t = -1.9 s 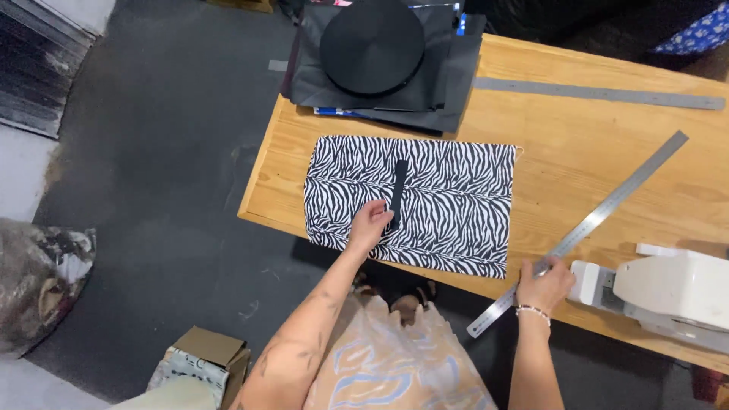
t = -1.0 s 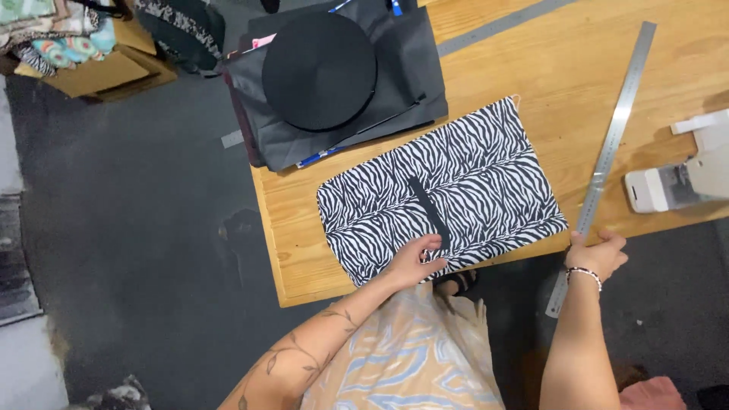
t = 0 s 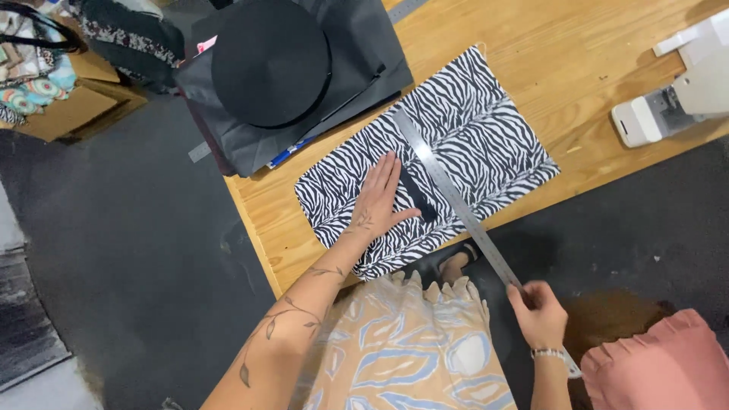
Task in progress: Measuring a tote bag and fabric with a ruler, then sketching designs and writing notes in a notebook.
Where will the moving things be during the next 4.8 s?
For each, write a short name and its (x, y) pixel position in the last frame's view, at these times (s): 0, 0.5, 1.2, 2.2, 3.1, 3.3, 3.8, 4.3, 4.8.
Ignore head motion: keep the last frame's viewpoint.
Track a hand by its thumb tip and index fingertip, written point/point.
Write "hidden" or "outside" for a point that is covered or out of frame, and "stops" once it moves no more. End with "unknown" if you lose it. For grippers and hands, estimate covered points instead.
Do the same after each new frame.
steel ruler: (484, 240) (483, 247) (488, 271) (488, 276) (486, 275) (484, 274) (484, 274) (510, 298) (466, 240)
short black webbing strap: (416, 194) (416, 194) (416, 194) (416, 194) (412, 175) (414, 180) (409, 179) stops
left hand: (421, 214)/(398, 160) (421, 209)/(395, 159) (430, 218)/(397, 158) (433, 223)/(437, 215) (435, 206)/(434, 207) (418, 186)/(417, 187) (410, 182)/(408, 185) (413, 180)/(412, 181) (411, 178)/(412, 178)
right hand: (511, 288)/(518, 292) (497, 269)/(501, 275) (499, 296)/(505, 298) (492, 290)/(503, 294) (490, 294)/(501, 296) (488, 295)/(501, 296) (494, 297)/(503, 297) (524, 321)/(532, 334) (482, 275)/(492, 283)

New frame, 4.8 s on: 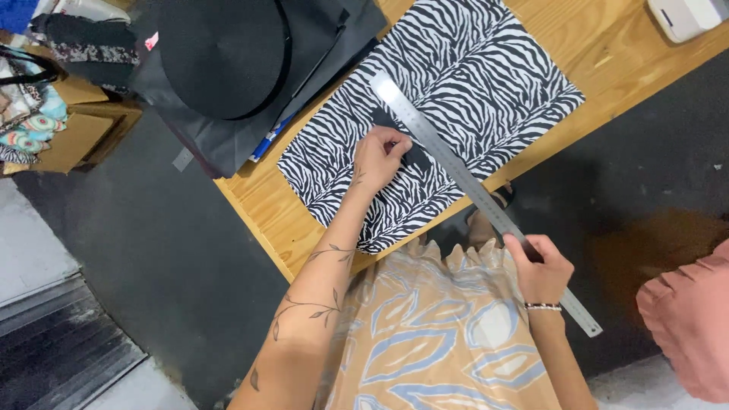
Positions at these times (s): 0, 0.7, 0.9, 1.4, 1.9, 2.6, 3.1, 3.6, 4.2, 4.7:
steel ruler: (483, 200) (469, 179) (466, 179) (461, 178) (464, 181) (461, 179) (460, 177) (460, 179) stops
right hand: (505, 237)/(518, 244) (486, 202)/(503, 211) (482, 204)/(498, 212) (475, 207)/(490, 216) stops

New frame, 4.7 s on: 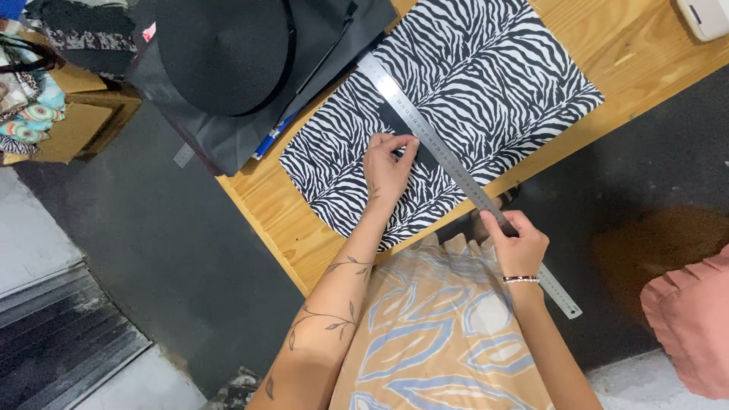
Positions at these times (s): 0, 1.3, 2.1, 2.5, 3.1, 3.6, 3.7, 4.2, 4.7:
steel ruler: (468, 184) (468, 183) (469, 184) (469, 185) (468, 185) (482, 152) (497, 122) (494, 57) (502, 64)
left hand: (413, 141)/(412, 140) (413, 140)/(412, 138) (414, 141)/(413, 139) (414, 141)/(413, 139) (414, 141)/(412, 139) (420, 145)/(409, 136) (444, 168)/(427, 137) (464, 175)/(463, 141) (496, 144)/(478, 128)
right hand: (481, 212)/(494, 223) (480, 210)/(497, 219) (478, 212)/(499, 219) (477, 212)/(499, 218) (477, 212)/(498, 219) (501, 202)/(513, 210) (511, 177)/(519, 184) (475, 109)/(503, 80) (644, 189)/(637, 176)

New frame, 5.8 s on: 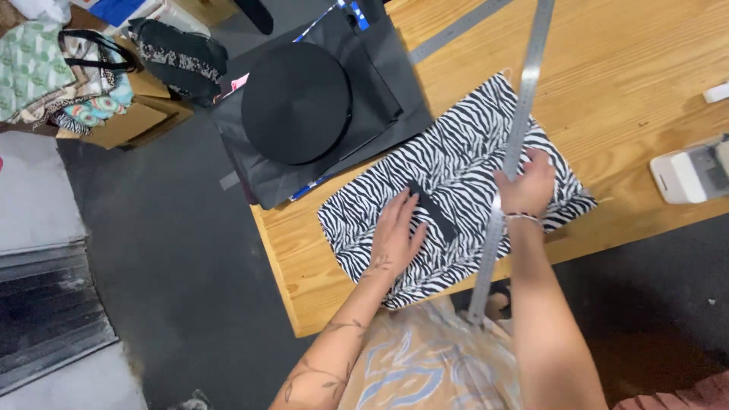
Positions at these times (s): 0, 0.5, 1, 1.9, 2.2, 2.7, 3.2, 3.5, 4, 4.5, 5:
steel ruler: (511, 159) (514, 206) (487, 250) (483, 252) (483, 254) (497, 258) (530, 306) (529, 312) (527, 306) (529, 302) (492, 258)
left hand: (421, 222)/(417, 195) (418, 200)/(408, 197) (402, 190)/(410, 180) (409, 183)/(407, 176) (410, 184)/(408, 176) (422, 196)/(422, 181) (450, 235)/(451, 230) (447, 237)/(451, 232) (450, 237)/(451, 231) (454, 236)/(446, 234) (448, 243)/(444, 245)
right hand: (495, 175)/(527, 153) (516, 253)/(533, 229) (510, 296)/(516, 277) (506, 305)/(513, 280) (508, 306)/(513, 280) (527, 319)/(532, 287) (587, 354)/(590, 330) (568, 365)/(574, 337) (561, 359)/(565, 332) (563, 357)/(568, 332) (512, 305)/(520, 280)

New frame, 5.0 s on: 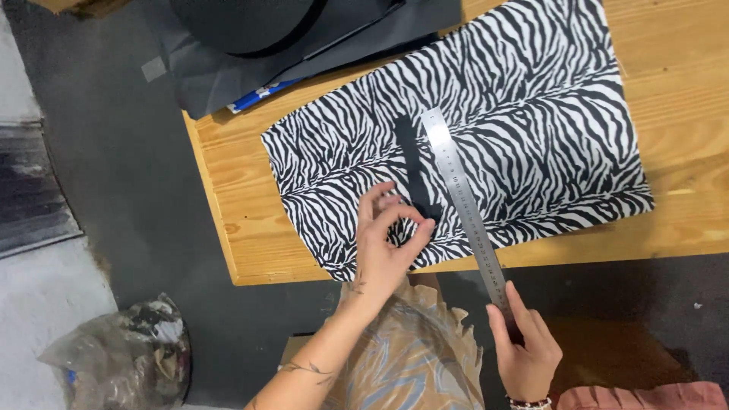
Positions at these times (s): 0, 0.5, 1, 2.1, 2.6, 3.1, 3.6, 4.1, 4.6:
steel ruler: (482, 248) (470, 242) (470, 242) (465, 241) (462, 239) stops
left hand: (429, 222)/(422, 223) (435, 227)/(429, 221) (436, 222)/(436, 204) (442, 237)/(444, 223) (441, 238)/(439, 225) (443, 237)/(440, 226) (442, 241)/(442, 227) (441, 241)/(440, 226) (441, 235)/(441, 226)
right hand: (491, 312)/(510, 285) (479, 313)/(498, 285) (479, 312)/(499, 283) (474, 315)/(493, 284) (472, 314)/(490, 285) stops

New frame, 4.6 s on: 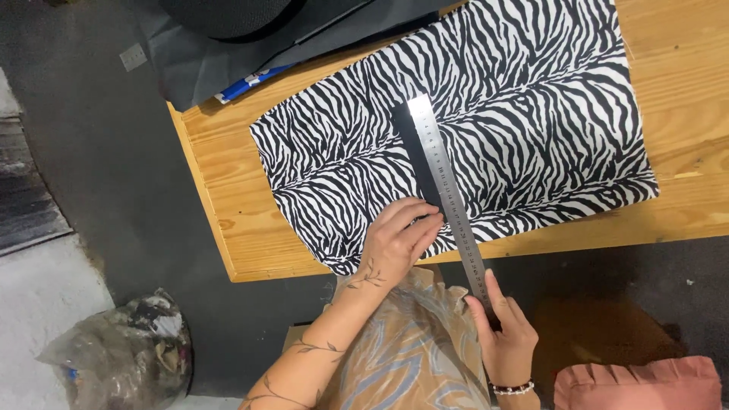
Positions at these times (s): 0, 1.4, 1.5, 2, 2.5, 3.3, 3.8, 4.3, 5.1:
steel ruler: (460, 228) (432, 149) (432, 149) (432, 155) (430, 131) (428, 134) (431, 148) stops
zebra-print fabric: (458, 130) (458, 130) (458, 130) (434, 124) (443, 136) stops
short black webbing strap: (417, 158) (412, 152) (412, 152) (399, 145) (408, 151) stops
left hand: (443, 227)/(442, 218) (413, 166)/(422, 163) (413, 167)/(421, 164) (409, 169)/(412, 175) (418, 166)/(423, 172) (415, 165)/(419, 171) stops
right hand: (470, 302)/(490, 274) (452, 227)/(470, 204) (451, 229)/(469, 205) (436, 241)/(455, 218) (444, 222)/(464, 199) (445, 225)/(467, 203) stops

